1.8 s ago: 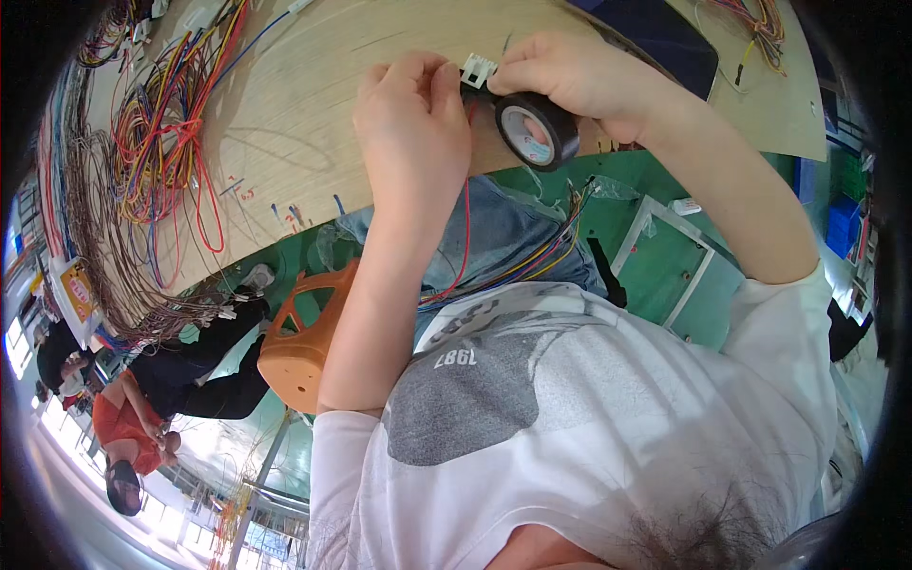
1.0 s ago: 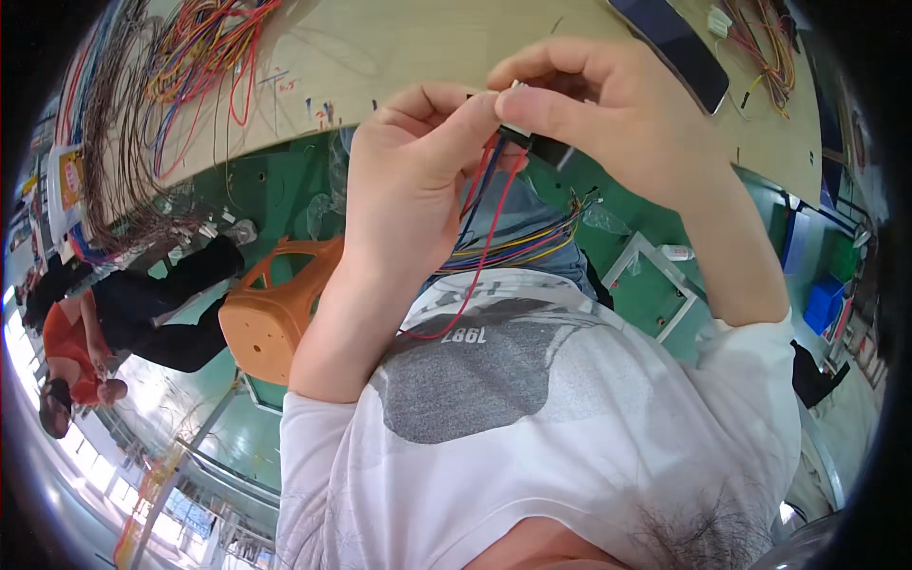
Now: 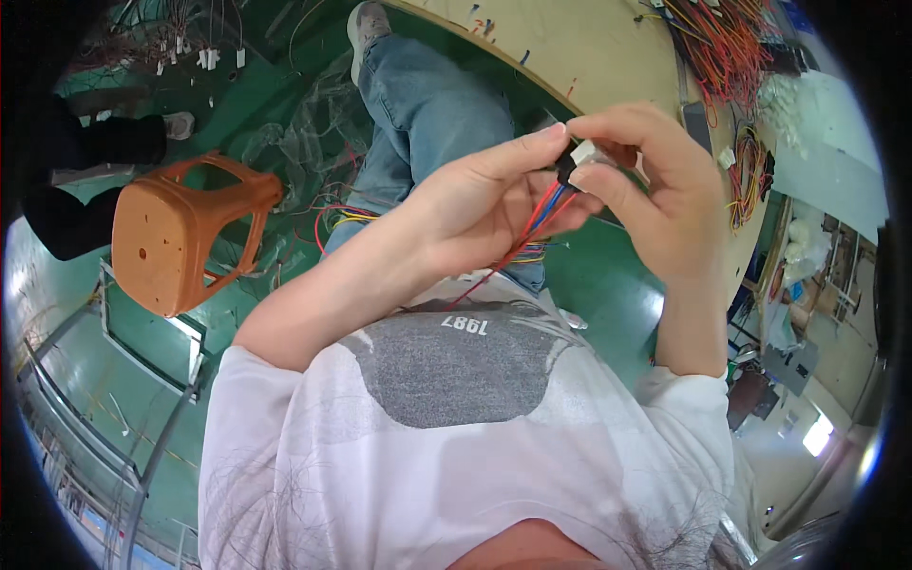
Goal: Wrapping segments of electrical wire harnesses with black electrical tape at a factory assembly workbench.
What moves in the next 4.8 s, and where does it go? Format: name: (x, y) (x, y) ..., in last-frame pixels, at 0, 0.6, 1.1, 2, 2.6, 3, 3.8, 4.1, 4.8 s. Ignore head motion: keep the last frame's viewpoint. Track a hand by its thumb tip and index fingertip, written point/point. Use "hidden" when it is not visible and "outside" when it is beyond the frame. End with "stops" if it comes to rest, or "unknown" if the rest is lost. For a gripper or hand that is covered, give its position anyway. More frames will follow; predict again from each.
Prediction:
black electrical tape roll: hidden (555, 129) (536, 212) (484, 235) (507, 216) (530, 216) (590, 219) (539, 162) (496, 132)
multicolored wire harness with white connectors: (547, 205) (477, 255) (528, 137) (465, 136) (461, 136) (461, 140) (543, 186) (528, 192) (524, 214)
left hand: (553, 115)/(587, 169) (580, 225)/(556, 95) (525, 230)/(519, 166) (510, 182)/(503, 168) (519, 160)/(524, 166) (526, 157)/(509, 121) (526, 176)/(515, 234) (524, 198)/(549, 259) (423, 87)/(521, 136)
right hand: (589, 173)/(588, 143) (578, 174)/(571, 154) (562, 145)/(575, 126) (556, 130)/(542, 117) (532, 117)/(523, 109) (525, 127)/(521, 126) (600, 138)/(578, 141) (574, 147)/(565, 144) (584, 187)/(586, 182)

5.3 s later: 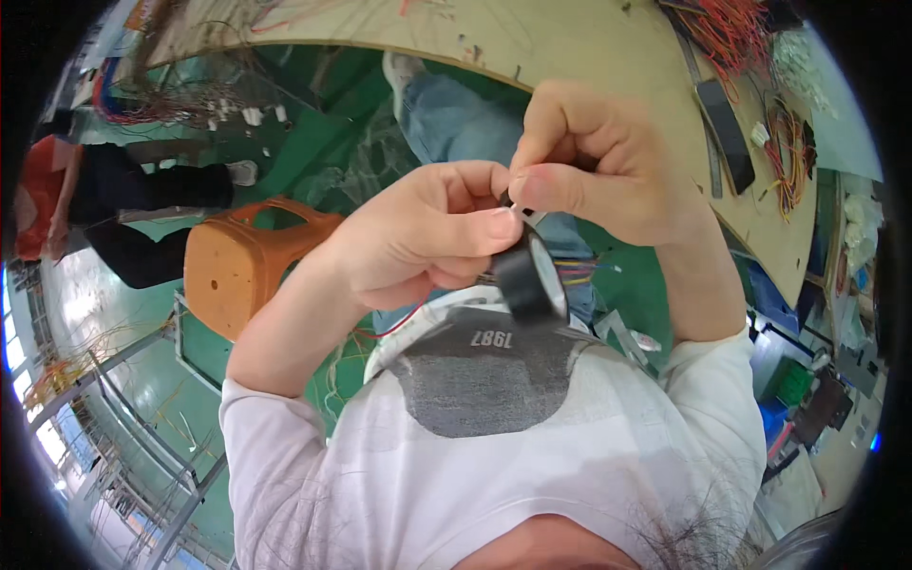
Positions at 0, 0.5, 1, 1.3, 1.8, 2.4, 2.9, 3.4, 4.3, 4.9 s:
black electrical tape roll: (530, 279) (508, 232) (486, 191) (484, 193) (469, 172) (446, 143) (536, 229) (482, 148) (453, 119) (509, 145)
multicolored wire harness with white connectors: (516, 208) (454, 145) (445, 166) (458, 165) (511, 146) (499, 190) (528, 179) (480, 213) (527, 170) (592, 169)
left hand: (519, 213)/(524, 212) (457, 167)/(446, 128) (451, 189)/(438, 156) (455, 190)/(445, 155) (497, 173)/(491, 120) (452, 157)/(492, 176) (522, 189)/(504, 181) (470, 143)/(515, 151) (446, 130)/(494, 113) (537, 188)/(512, 98)
right hand: (524, 180)/(535, 173) (471, 97)/(477, 110) unknown

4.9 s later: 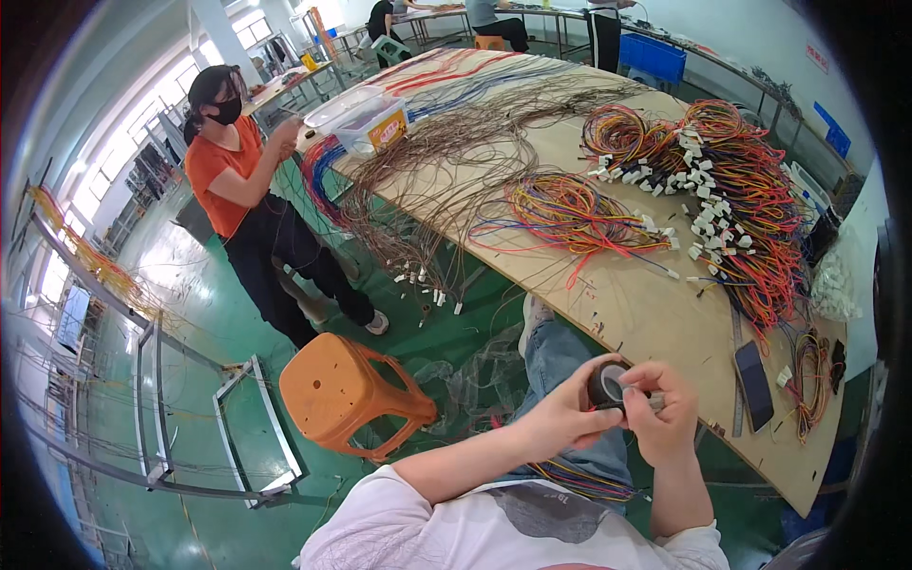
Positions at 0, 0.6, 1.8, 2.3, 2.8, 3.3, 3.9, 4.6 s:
black electrical tape roll: (608, 385) (619, 379) (610, 376) (631, 391) (594, 350) (626, 364) (627, 365) (627, 385)
multicolored wire harness with white connectors: (644, 400) (650, 399) (656, 375) (634, 376) (639, 379) (653, 381) (662, 383) (662, 384)
left hand: (616, 408)/(616, 360) (624, 411)/(614, 370) (616, 397)/(630, 369) (614, 385)/(614, 371) (579, 333)/(625, 355) (629, 388)/(645, 376) (638, 391)/(641, 359) (635, 379)/(648, 390)
right hand: (632, 391)/(628, 380) (644, 390)/(640, 380) (620, 385)/(627, 381) (648, 361)/(650, 372) (670, 366)/(668, 374) (678, 361)/(672, 368) (692, 366)/(687, 371) (697, 366)/(694, 370)

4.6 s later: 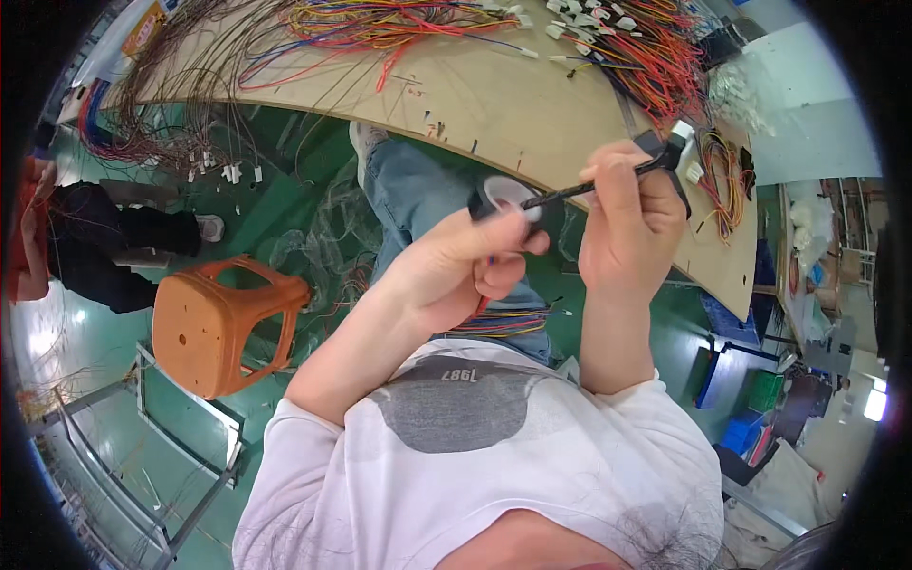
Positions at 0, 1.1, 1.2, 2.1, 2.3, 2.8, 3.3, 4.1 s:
black electrical tape roll: (504, 204) (461, 274) (494, 308) (517, 356) (608, 327) (566, 330) (557, 317) (526, 271)
multicolored wire harness with white connectors: (561, 195) (546, 228) (551, 223) (484, 304) (517, 333) (498, 319) (521, 318) (493, 293)
left hand: (516, 195)/(538, 204) (428, 233)/(488, 204) (488, 240)/(498, 232) (481, 326)/(478, 323) (486, 304)/(493, 306) (554, 287)/(559, 272) (575, 256)/(567, 242) (441, 239)/(489, 259)
right hand: (619, 166)/(612, 171) (645, 194)/(631, 148) (623, 207)/(614, 166) (533, 364)/(519, 358) (595, 318)/(586, 326) (567, 314)/(559, 320) (582, 306)/(584, 312) (527, 299)/(530, 290)

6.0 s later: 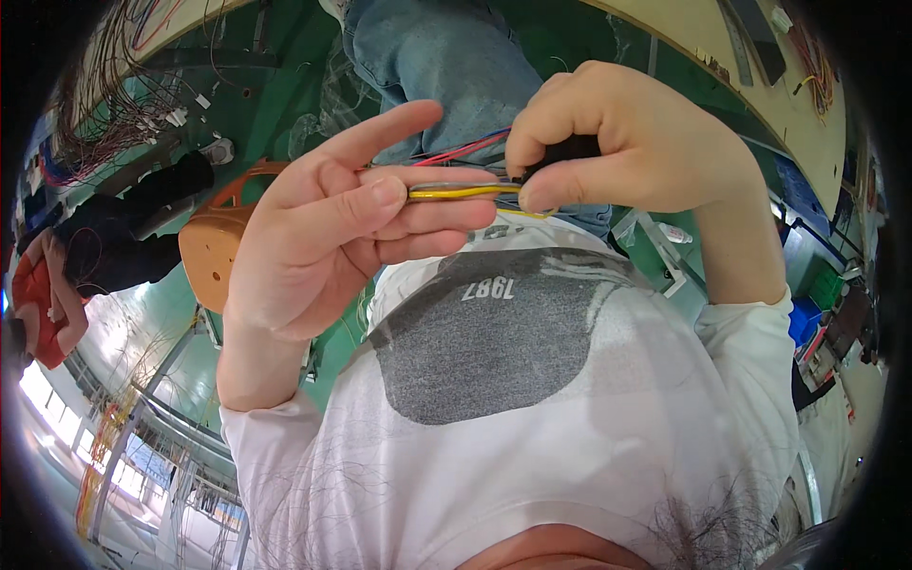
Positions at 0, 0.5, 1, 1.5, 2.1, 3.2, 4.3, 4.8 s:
black electrical tape roll: (564, 152) (548, 137) (526, 182) (512, 177) (510, 187) (436, 89) (550, 162) (681, 162)
multicolored wire harness with white connectors: (456, 190) (496, 178) (489, 156) (484, 154) (481, 144) (492, 175) (509, 128) (340, 148)
left hand: (394, 178)/(429, 120) (476, 180)/(476, 173) (474, 148)/(486, 145) (472, 156)/(487, 149) (452, 154)/(463, 154) (437, 111)/(458, 104) (509, 146)/(493, 158) (326, 200)/(334, 221)
right hand: (547, 210)/(544, 190) (530, 164)/(521, 146) (517, 133)/(484, 133) (505, 135)/(473, 127) (523, 123)/(513, 92) (499, 139)/(512, 150) (521, 176)/(517, 165) (682, 115)/(677, 129)

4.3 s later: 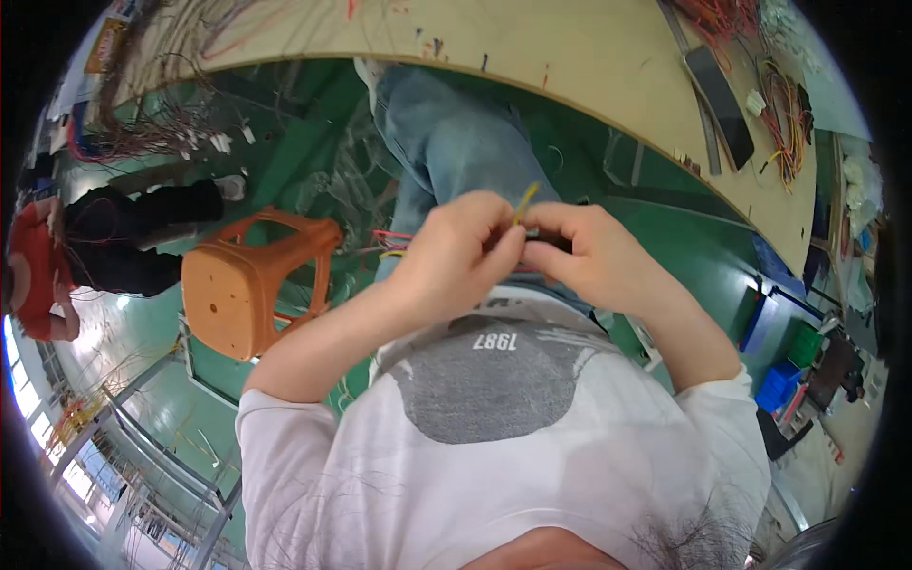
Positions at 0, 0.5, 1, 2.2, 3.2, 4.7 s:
black electrical tape roll: (547, 245) (650, 244) hidden (606, 44) stops
multicolored wire harness with white connectors: (519, 217) (425, 218) (568, 278) (583, 218) (128, 341) (111, 267)
left hand: (518, 231)/(504, 239) (411, 252)/(407, 269) (550, 189)/(592, 164) (596, 273)/(565, 281) (148, 314)/(169, 312) (82, 253)/(90, 255)
right hand: (525, 255)/(521, 247) (651, 207)/(648, 218) (611, 92)/(597, 36) (672, 143)/(619, 124) (82, 322)/(53, 310) (128, 279)/(117, 263)

